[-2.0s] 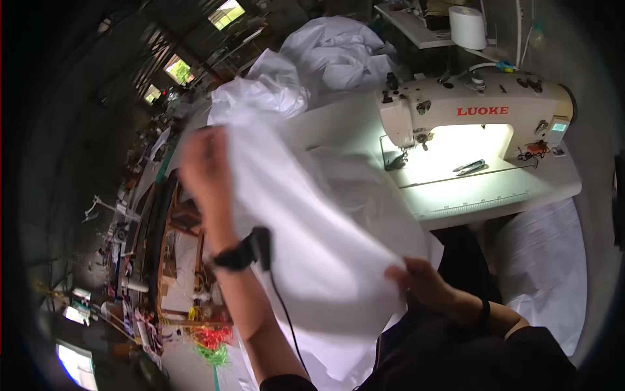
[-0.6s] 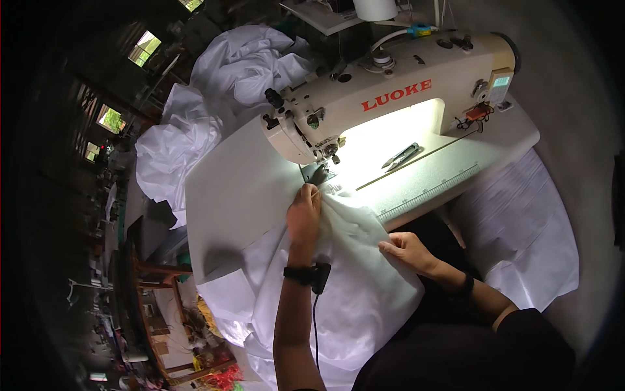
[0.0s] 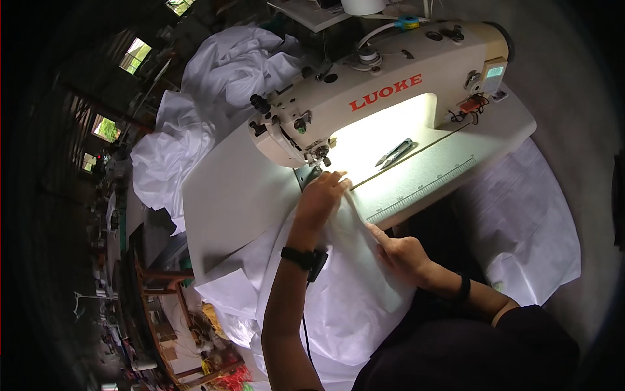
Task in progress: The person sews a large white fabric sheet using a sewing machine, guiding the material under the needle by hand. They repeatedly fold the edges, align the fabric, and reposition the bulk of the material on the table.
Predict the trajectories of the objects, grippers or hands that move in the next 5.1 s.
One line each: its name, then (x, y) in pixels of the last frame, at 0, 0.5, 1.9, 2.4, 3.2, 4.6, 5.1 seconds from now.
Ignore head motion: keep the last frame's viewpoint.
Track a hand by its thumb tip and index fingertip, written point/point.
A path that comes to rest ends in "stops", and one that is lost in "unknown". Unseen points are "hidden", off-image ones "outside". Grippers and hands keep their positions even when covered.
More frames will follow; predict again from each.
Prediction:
large white fabric sheet: (330, 285) (328, 290) (321, 285) (319, 283) (301, 263) (302, 295) (303, 310)
left hand: (342, 189)/(346, 182) (333, 190)/(341, 183) (337, 194)/(322, 174) (331, 196)/(327, 181) (330, 198)/(331, 186) (354, 298)/(341, 293) (345, 332)/(330, 331)
right hand: (381, 248)/(370, 223) (376, 236)/(368, 223) (349, 213)/(346, 200) (338, 209)/(340, 202) (334, 146)/(342, 155) (396, 300)/(399, 290) (398, 320)/(397, 308)

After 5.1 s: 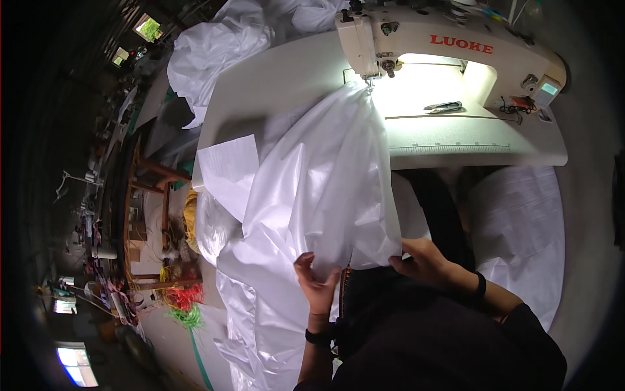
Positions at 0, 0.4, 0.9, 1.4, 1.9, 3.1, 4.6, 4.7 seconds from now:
large white fabric sheet: (298, 220) (297, 222) (296, 223) (291, 229) (301, 221) (317, 198) (304, 181) (304, 177)
left hand: (328, 264)/(315, 256) (317, 263)/(318, 263) (316, 275)/(315, 266) (302, 273)/(303, 268) (351, 287)/(349, 270) (387, 271)/(394, 267) (279, 134)/(276, 118) (281, 127)/(277, 113)
right hand: (391, 267)/(395, 254) (366, 274)/(374, 260) (360, 285)/(368, 264) (358, 294)/(360, 286) (361, 308)/(362, 301) (361, 261)/(346, 251) (369, 146)/(366, 119) (369, 137)/(370, 116)

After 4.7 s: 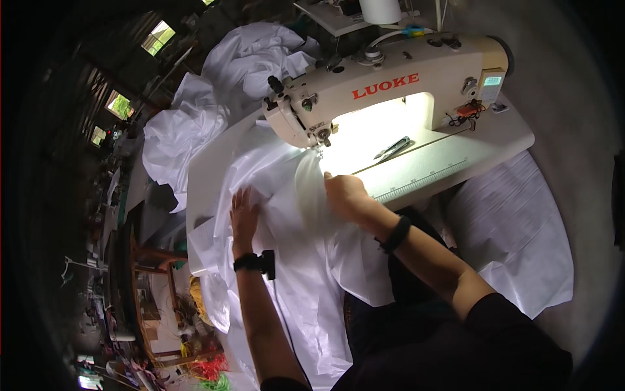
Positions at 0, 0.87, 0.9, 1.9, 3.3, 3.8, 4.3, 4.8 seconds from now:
large white fabric sheet: (288, 244) (277, 237) (272, 239) (259, 258) (259, 285) (278, 271) (272, 269) (271, 274)
left hand: (258, 203)/(252, 189) (239, 267)/(228, 267) (228, 266)/(215, 266) (314, 302)/(306, 298) (305, 320)/(288, 315) (349, 304)/(320, 294) (348, 300)/(328, 292) (309, 329)/(309, 326)
right hand: (337, 195)/(333, 174) (381, 289)/(376, 279) (380, 291)/(375, 281) (380, 305)/(377, 301) (377, 339)/(377, 337) (405, 333)/(408, 329) (406, 341)/(412, 338) (403, 344)/(406, 336)

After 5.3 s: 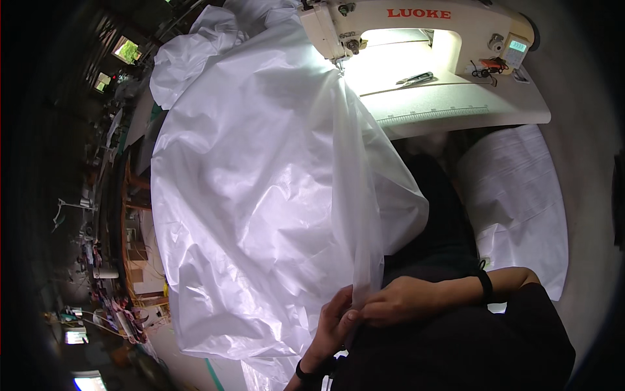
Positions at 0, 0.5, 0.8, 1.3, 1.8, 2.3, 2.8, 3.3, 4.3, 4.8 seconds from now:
large white fabric sheet: (269, 200) (269, 195) (279, 200) (271, 197) (264, 183) (262, 162) (258, 157) (263, 149) (255, 152) (258, 147)
left hand: (362, 308)/(358, 286) (340, 300)/(337, 300) (356, 299)/(354, 295) (382, 306)/(374, 290) (370, 295)/(371, 288) (384, 284)/(381, 278) (366, 192)/(365, 188) (286, 147)/(276, 128) (356, 155)/(349, 152) (363, 144)/(360, 136)
right hand: (373, 322)/(364, 317) (427, 226)/(432, 206) (402, 306)/(411, 298) (389, 326)/(385, 323) (383, 223)/(376, 221) (366, 146)/(364, 123) (358, 122)/(356, 104) (368, 159)/(361, 132) (359, 118)/(361, 109) (363, 130)/(364, 143)

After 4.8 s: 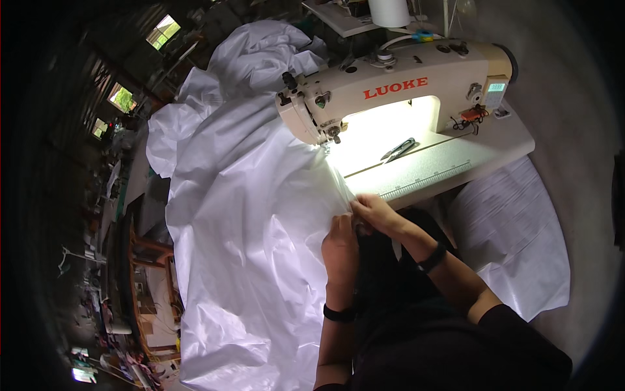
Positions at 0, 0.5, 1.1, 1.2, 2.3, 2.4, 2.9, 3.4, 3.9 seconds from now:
large white fabric sheet: (256, 239) (255, 237) (251, 229) (247, 228) (248, 230) (246, 231) (248, 228) (251, 230) (258, 231)
left hand: (350, 227)/(347, 219) (359, 235)/(357, 224) (329, 232)/(328, 212) (327, 219)/(326, 201) (317, 195)/(316, 177) (318, 195)/(316, 176) (318, 195)/(317, 178) (319, 206)/(319, 191) (355, 278)/(348, 268)
right hand: (350, 211)/(352, 221) (347, 197)/(355, 190) (344, 206)/(341, 186) (340, 197)/(338, 182) (332, 186)/(332, 171) (333, 187)/(331, 169) (350, 205)/(344, 192) (353, 242)/(358, 240) (328, 252)/(338, 255)

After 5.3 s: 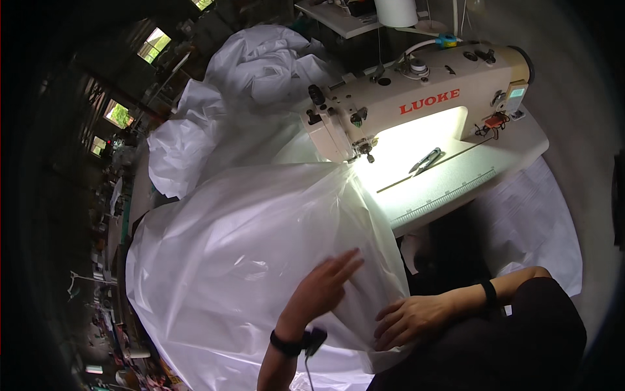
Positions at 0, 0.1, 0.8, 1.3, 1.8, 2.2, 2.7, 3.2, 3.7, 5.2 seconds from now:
large white fabric sheet: (269, 264) (273, 267) (290, 268) (306, 275) (306, 293) (308, 301) (298, 301) (305, 302) (306, 300) (316, 288)
left hand: (334, 282)/(351, 267) (318, 280)/(328, 264) (313, 329)/(316, 315) (328, 322)/(329, 312) (293, 283)/(278, 264) (281, 283)/(271, 269) (267, 277)/(253, 257) (295, 296)/(298, 290) (272, 294)/(272, 288) (378, 304)/(378, 305)
right hand: (405, 348)/(387, 347) (421, 346)/(404, 344) (424, 281)/(414, 276) (371, 154)/(373, 152) (433, 264)/(423, 262) (350, 280)/(345, 273) (382, 269)/(378, 270) (330, 285)/(335, 290) (383, 286)/(384, 284) (370, 307)/(361, 307)

